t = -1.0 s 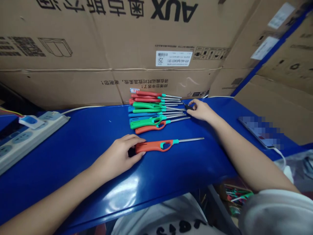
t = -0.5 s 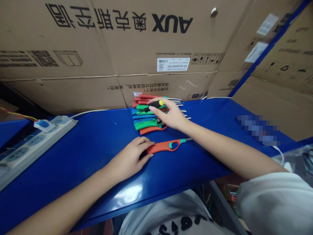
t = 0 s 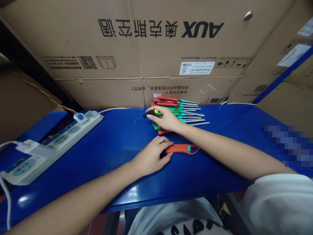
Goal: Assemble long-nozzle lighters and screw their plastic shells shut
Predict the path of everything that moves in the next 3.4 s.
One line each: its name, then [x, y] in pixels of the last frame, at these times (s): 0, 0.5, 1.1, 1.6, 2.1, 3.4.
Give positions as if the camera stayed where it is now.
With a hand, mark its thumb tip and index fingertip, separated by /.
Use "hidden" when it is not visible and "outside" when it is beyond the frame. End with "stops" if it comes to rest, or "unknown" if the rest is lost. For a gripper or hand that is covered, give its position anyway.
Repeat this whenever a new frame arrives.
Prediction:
black and yellow screwdriver: [152, 113] [172, 106] [186, 119] [185, 120] [191, 123] [186, 124]
orange long-nozzle lighter: [186, 149] [188, 149] [190, 147] stops
left hand: [172, 153]/[176, 145] [174, 153]/[177, 144] [172, 143]/[170, 138] [170, 141]/[172, 142] [175, 152]/[176, 154] [176, 153]/[176, 143]
right hand: [148, 116]/[146, 113] [180, 95]/[176, 103] [194, 102]/[189, 113] [192, 102]/[188, 114] [194, 116]/[187, 115] [179, 131]/[180, 109]

